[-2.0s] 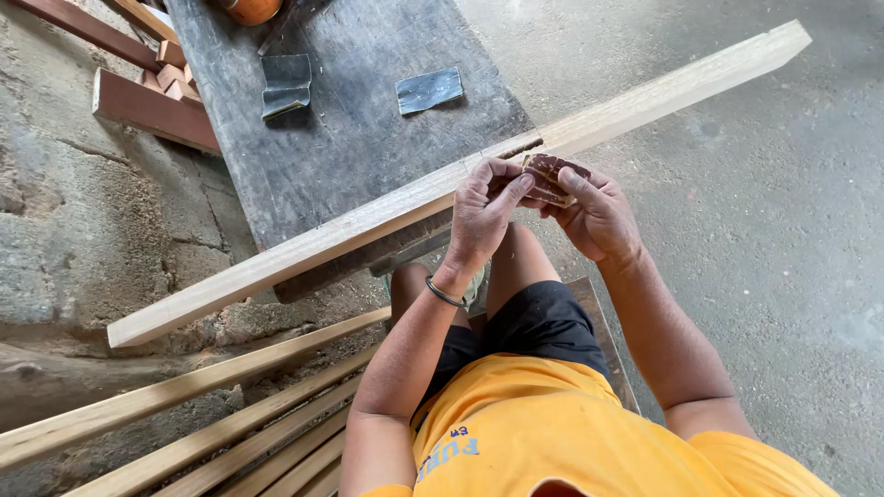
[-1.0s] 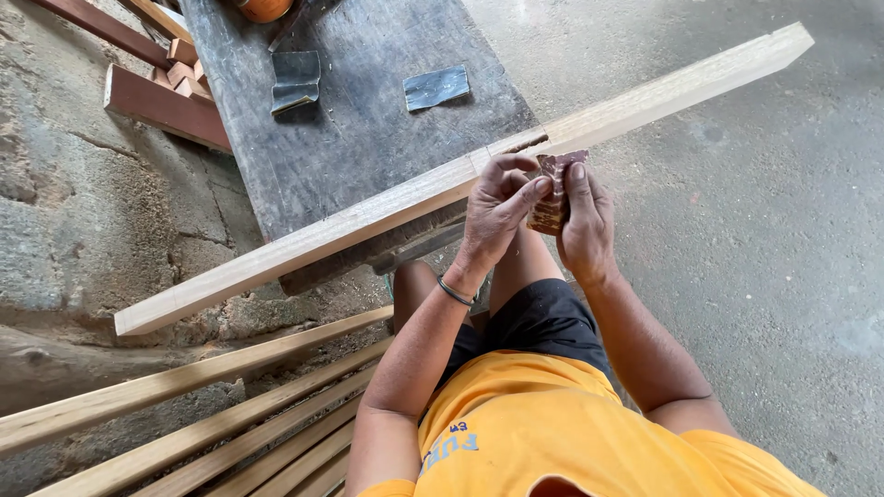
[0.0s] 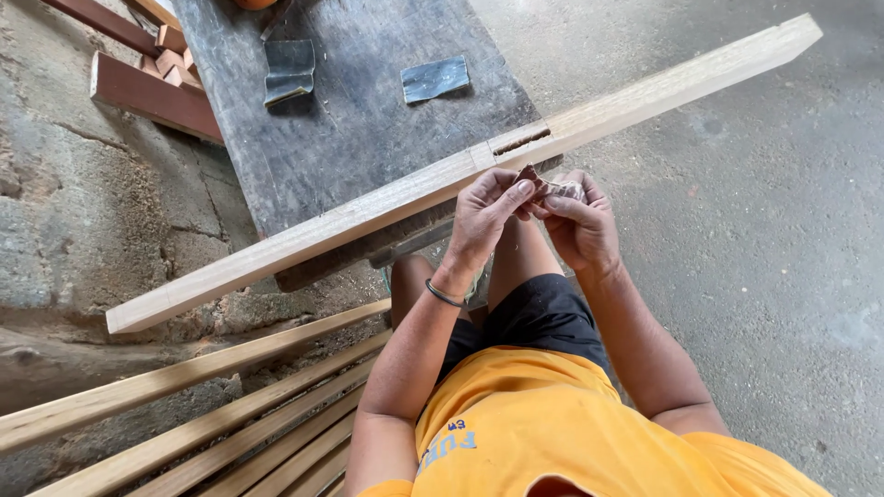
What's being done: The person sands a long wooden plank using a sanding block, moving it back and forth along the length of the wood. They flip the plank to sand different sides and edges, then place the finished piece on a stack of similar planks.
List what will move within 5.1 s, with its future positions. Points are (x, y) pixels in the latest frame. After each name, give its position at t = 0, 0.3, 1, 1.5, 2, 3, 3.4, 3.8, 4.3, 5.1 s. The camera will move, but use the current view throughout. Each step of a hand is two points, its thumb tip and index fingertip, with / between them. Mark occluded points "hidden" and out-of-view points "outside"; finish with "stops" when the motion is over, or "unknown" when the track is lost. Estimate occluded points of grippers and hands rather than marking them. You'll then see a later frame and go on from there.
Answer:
long pale wooden plank with slots: (470, 164) (470, 164) (479, 152) (478, 154) (479, 153) (484, 149) (483, 146) (481, 147) (486, 149) (478, 151)
worn reddish-brown sandpaper piece: (544, 191) (546, 176) (674, 73) (651, 78) (707, 53) (806, 8) outside (802, 12) (801, 26) (683, 85)
left hand: (531, 185)/(531, 181) (532, 179)/(530, 177) (520, 167)/(486, 152) (520, 166)/(488, 150) (522, 164)/(491, 147) (529, 164)/(495, 135) (528, 156)/(494, 132) (526, 158)/(493, 134) (531, 167)/(498, 137) (523, 166)/(491, 137)
right hand: (547, 201)/(560, 197) (564, 180)/(558, 168) (694, 97)/(671, 75) (664, 100)/(639, 85) (690, 79)/(667, 62) (808, 24)/(796, 20) (825, 1)/(805, 3) (807, 27)/(802, 24) (801, 42)/(795, 36) (711, 103)/(697, 76)

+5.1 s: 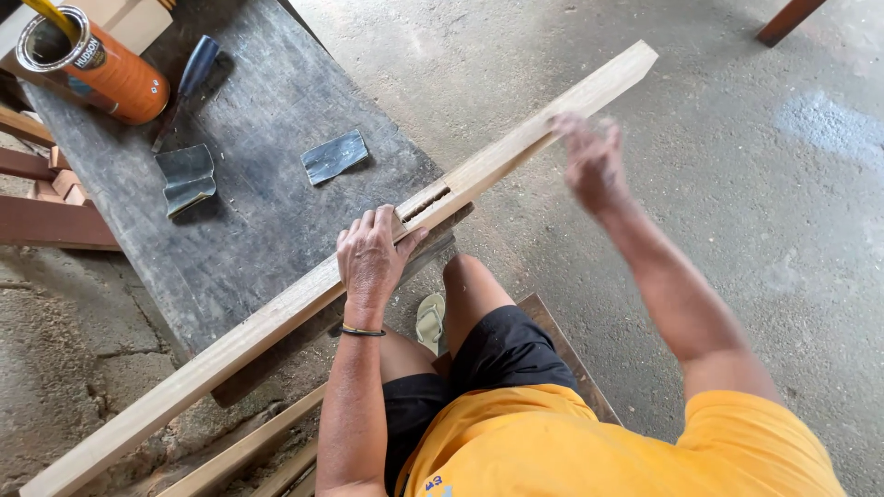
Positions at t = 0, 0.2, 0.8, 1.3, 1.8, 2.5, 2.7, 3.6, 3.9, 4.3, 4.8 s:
worn reddish-brown sandpaper piece: (557, 124) hidden hidden hidden (480, 170) (529, 137) (546, 124) hidden hidden hidden (621, 53)
right hand: (584, 136)/(566, 115) (577, 102)/(566, 102) (466, 194)/(442, 182) (466, 205)/(430, 186) (508, 188)/(481, 177) (508, 198)/(480, 185) (572, 144)/(545, 121) (609, 99)/(594, 80) (625, 68)/(611, 64) (557, 129)/(549, 119) (623, 63)/(616, 55)

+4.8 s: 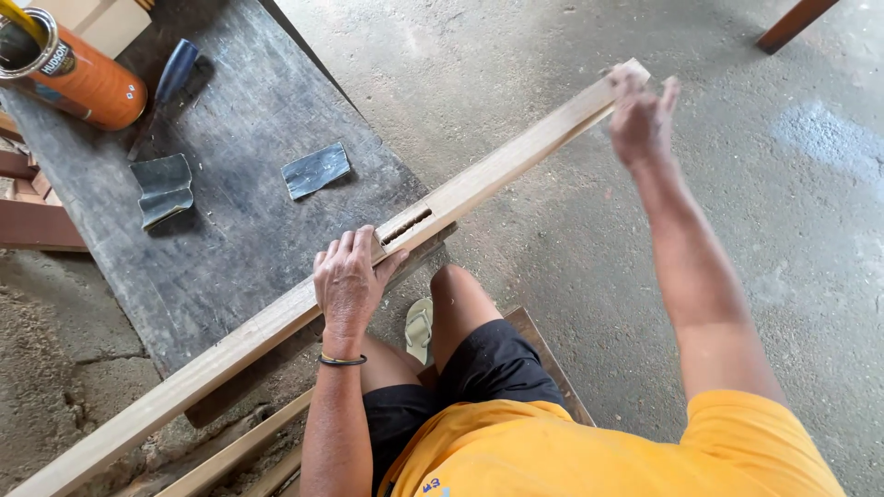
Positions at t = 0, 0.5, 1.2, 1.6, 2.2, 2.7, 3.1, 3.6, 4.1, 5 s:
worn reddish-brown sandpaper piece: (613, 75) (628, 67) hidden hidden hidden (628, 66) (600, 91) (572, 117) (487, 176) hidden
right hand: (615, 86)/(608, 77) (642, 79)/(626, 65) (513, 179)/(500, 153) (568, 143)/(551, 122) (610, 110)/(602, 84) (642, 76)/(630, 63) (518, 197)/(489, 173) (590, 130)/(576, 121) (526, 181)/(498, 157) (567, 146)/(552, 121)

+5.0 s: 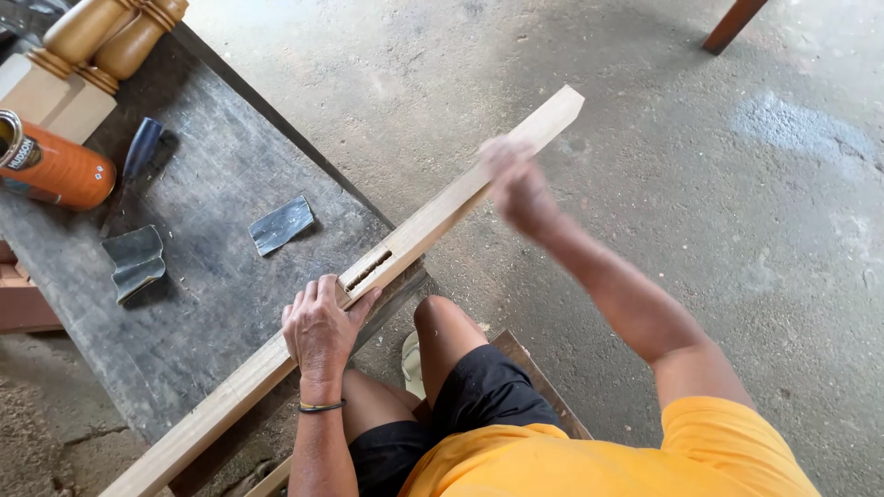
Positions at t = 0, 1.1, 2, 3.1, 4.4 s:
long pale wooden plank with slots: (329, 302) (322, 302) (311, 321) (304, 335) (332, 307)
left hand: (379, 293)/(337, 282) (354, 302)/(334, 264) (253, 400)/(205, 377) (195, 433)/(159, 421) (261, 401)/(209, 380)
right hand: (510, 170)/(492, 149) (532, 129)/(529, 112) (377, 295)/(338, 286) (444, 255)/(430, 237) (379, 289)/(351, 284)

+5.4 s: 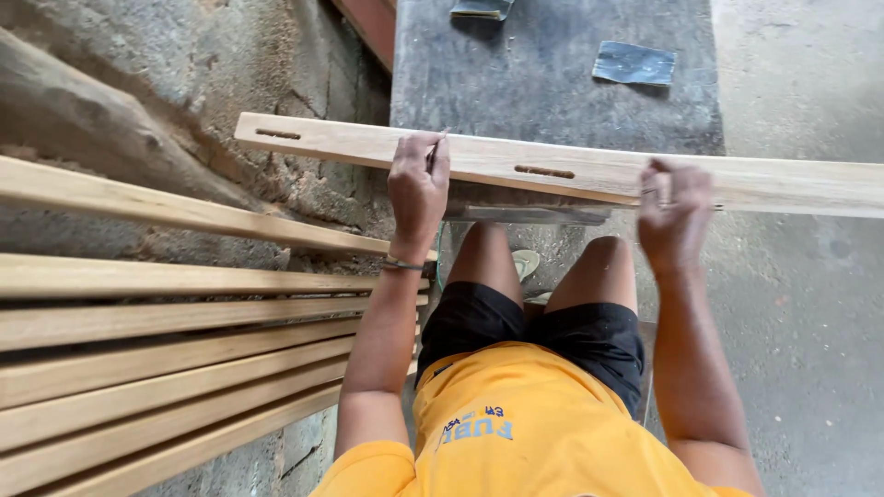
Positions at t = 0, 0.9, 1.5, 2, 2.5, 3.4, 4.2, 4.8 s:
left hand: (446, 141)/(442, 139) (403, 196)/(420, 150) (352, 165)/(351, 125) (263, 148)/(269, 105) (242, 143)/(245, 104) (257, 162)/(258, 123) (333, 178)/(335, 143) (295, 164)/(295, 126)

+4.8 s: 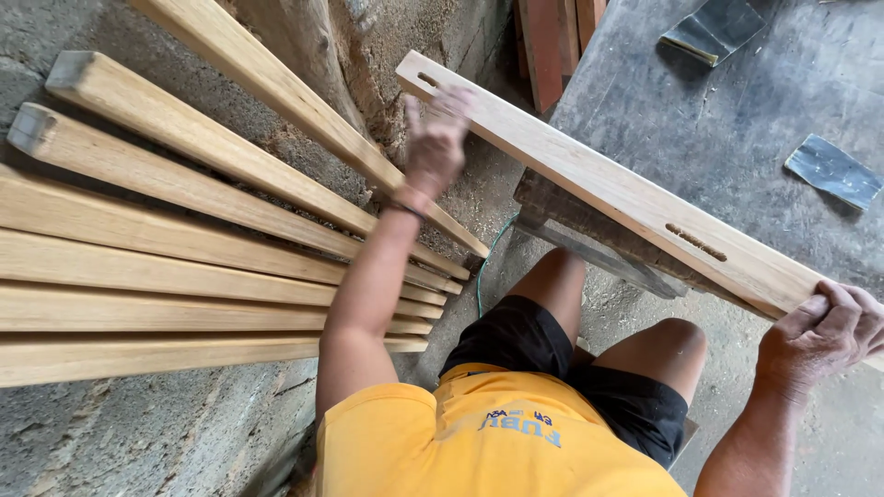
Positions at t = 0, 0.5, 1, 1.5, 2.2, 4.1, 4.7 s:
long pale wooden plank with slots: (778, 283) (777, 282) (781, 281) (780, 284) (779, 280) (756, 282) (758, 281)
left hand: (446, 125)/(467, 89) (422, 98)/(438, 73) (508, 149)/(531, 109) (628, 214)/(669, 196) (531, 140)/(544, 112) (744, 284)/(788, 273) (765, 284)/(816, 273)
right hand: (827, 300)/(821, 285) (822, 296)/(820, 283) (827, 300)/(821, 285) (833, 301)/(827, 286) (832, 300)/(827, 285) outside outside

